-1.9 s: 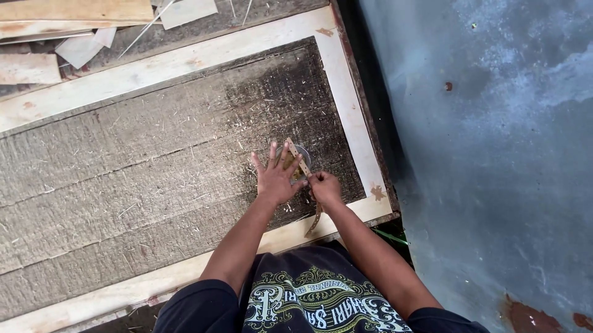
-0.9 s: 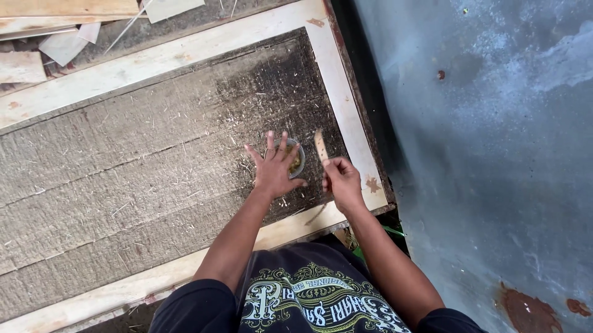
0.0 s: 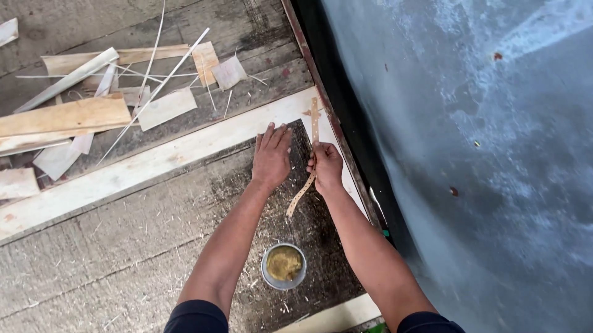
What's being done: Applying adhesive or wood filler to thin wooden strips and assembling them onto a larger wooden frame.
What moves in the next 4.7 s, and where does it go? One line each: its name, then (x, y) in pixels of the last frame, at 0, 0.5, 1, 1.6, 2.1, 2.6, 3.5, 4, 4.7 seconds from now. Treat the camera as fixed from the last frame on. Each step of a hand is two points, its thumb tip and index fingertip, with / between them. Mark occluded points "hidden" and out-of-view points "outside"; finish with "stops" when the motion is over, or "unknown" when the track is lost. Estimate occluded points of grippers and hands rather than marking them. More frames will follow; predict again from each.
perforated brown tape strip: (314, 159) (310, 162) (308, 169) (307, 168) (334, 178) (338, 190) (306, 250) (228, 296) outside
small bowl with yellow-brown sponge: (284, 265) (284, 265) (284, 265) (284, 265) (284, 265) (284, 265) (281, 261) (200, 319) outside
left hand: (288, 151)/(291, 131) (309, 131)/(313, 113) (318, 124)/(320, 108) (316, 118)/(320, 99) (316, 117)/(315, 89) (321, 131)/(320, 114) (270, 265)/(263, 255) (192, 323)/(192, 310) outside
right hand: (316, 143)/(313, 148) (311, 148)/(310, 154) (312, 146)/(311, 152) (310, 146)/(309, 154) (333, 162)/(334, 168) (335, 166)/(335, 172) (300, 252)/(300, 240) (221, 307)/(224, 287) outside

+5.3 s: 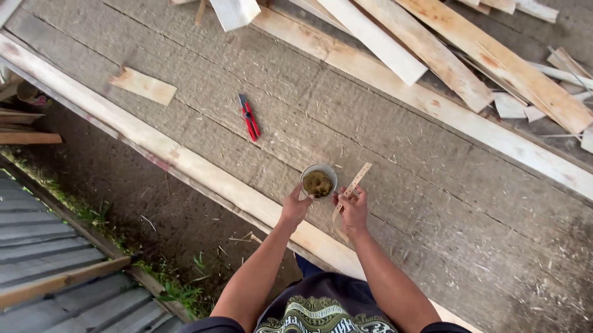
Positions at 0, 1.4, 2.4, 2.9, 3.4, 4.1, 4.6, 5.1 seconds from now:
perforated brown tape strip: (346, 196) (290, 116) (278, 120) (286, 125) (284, 118) (287, 121) (283, 123) (318, 87)
small bowl with yellow-brown sponge: (319, 182) (278, 101) (281, 104) stops
left hand: (312, 195)/(302, 185) (256, 105)/(258, 99) (279, 100)/(276, 99) (279, 106)/(287, 91) (273, 125)/(290, 106) (270, 126)/(289, 109) (270, 122)/(289, 107) (290, 86)/(298, 57)
right hand: (340, 195)/(353, 186) (290, 113)/(295, 112) (277, 122)/(277, 127) (285, 121)/(285, 131) (278, 120)/(276, 126) (279, 121)/(279, 129) (283, 129)/(281, 132) (321, 78)/(319, 84)

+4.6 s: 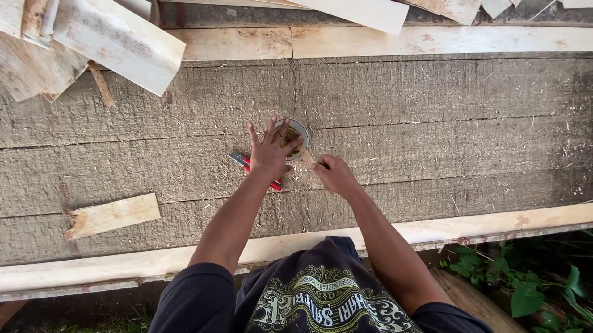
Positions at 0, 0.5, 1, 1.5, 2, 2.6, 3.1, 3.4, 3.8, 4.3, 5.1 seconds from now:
perforated brown tape strip: (312, 163) (328, 105) (318, 58) (321, 54) (318, 53) (339, 80) (317, 30) (318, 30) (308, 97) (301, 144) (310, 143)
left hand: (293, 168)/(301, 139) (293, 120)/(278, 80) (299, 71)/(281, 34) (310, 67)/(297, 33) (313, 66)/(299, 35) (313, 76)/(301, 37) (299, 70)/(293, 33) (295, 61)/(291, 31) (271, 91)/(268, 73) (302, 159)/(291, 131) (305, 166)/(298, 134)
right hand: (317, 169)/(317, 174) (327, 94)/(325, 101) (314, 55)/(315, 60) (318, 55)/(317, 61) (317, 53)/(315, 59) (305, 85)/(306, 82) (298, 42)/(314, 37) (304, 40)/(315, 36) (313, 107)/(312, 108) (299, 146)/(312, 143) (304, 149)/(309, 153)

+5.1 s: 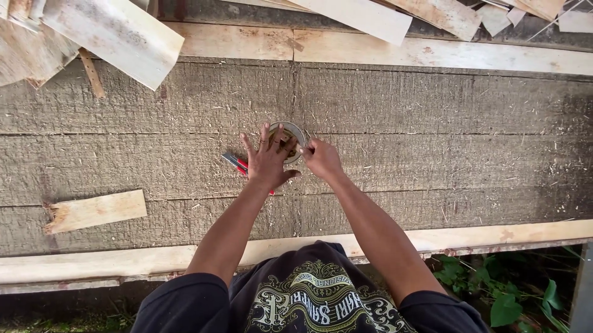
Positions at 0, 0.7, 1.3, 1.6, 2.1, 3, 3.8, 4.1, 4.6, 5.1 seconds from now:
perforated brown tape strip: (306, 150) (312, 64) (304, 41) (304, 40) (305, 35) (309, 36) (319, 46) (323, 50) (315, 28) (256, 46)
left hand: (300, 172)/(294, 140) (300, 96)/(276, 58) (303, 75)/(289, 35) (305, 74)/(290, 35) (303, 72)/(291, 34) (316, 62)/(303, 30) (322, 69)/(303, 33) (312, 54)/(293, 24) (289, 76)/(283, 46) (169, 92)/(173, 97)
right hand: (300, 156)/(304, 159) (320, 63)/(328, 65) (314, 42)/(318, 42) (313, 35)/(316, 35) (316, 31)/(318, 30) (314, 33)/(317, 29) (316, 57)/(320, 60) (322, 50)/(326, 49) (304, 38)/(318, 27) (246, 48)/(256, 37)

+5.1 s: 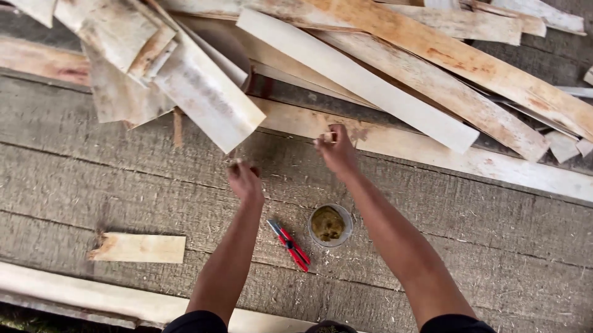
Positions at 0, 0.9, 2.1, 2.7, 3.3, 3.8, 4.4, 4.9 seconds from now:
perforated brown tape strip: (329, 138) (230, 131) (256, 55) (248, 110) (276, 221) (296, 311) (284, 277) (266, 241)
stack of wide veneer sheets: (158, 65) (158, 65) (211, 19) (193, 23) stops
large roll of brown tape: (222, 51) (222, 51) (222, 51) (214, 72) (219, 68) stops
left hand: (240, 161)/(242, 165) (139, 110)/(105, 109) (210, 70)/(209, 68) (195, 94)/(182, 87) (275, 222)/(276, 221) (286, 306)/(287, 310) (233, 292)/(224, 274) (167, 267)/(174, 240)
right hand: (320, 139)/(330, 130) (219, 117)/(233, 115) (246, 58)/(255, 53) (242, 100)/(253, 95) (275, 224)/(285, 203) (299, 318)/(300, 309) (288, 297)/(289, 292) (269, 257)/(274, 254)

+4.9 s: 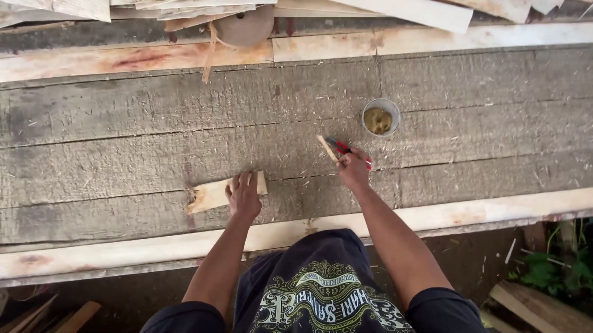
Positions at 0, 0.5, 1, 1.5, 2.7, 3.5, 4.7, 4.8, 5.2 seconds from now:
perforated brown tape strip: (331, 152) (313, 164) (397, 120) (306, 88) (266, 37) (274, 97) (297, 41) stops
small bowl with yellow-brown sponge: (381, 117) (381, 117) (381, 117) (301, 94) (259, 93) stops
red utility knife: (348, 152) (328, 179) (321, 185) stops
left hand: (257, 197)/(255, 173) (267, 194)/(260, 178) (302, 159)/(298, 147) (279, 108)/(272, 95) (228, 58)/(227, 51) (280, 116)/(269, 89) (256, 63)/(255, 61) stops
right hand: (338, 163)/(341, 160) (318, 176)/(318, 175) (385, 131)/(387, 134) (303, 103)/(304, 103) (273, 53)/(274, 53) (282, 103)/(285, 94) (301, 46)/(304, 50) (302, 47)/(305, 51) (306, 48)/(309, 53)

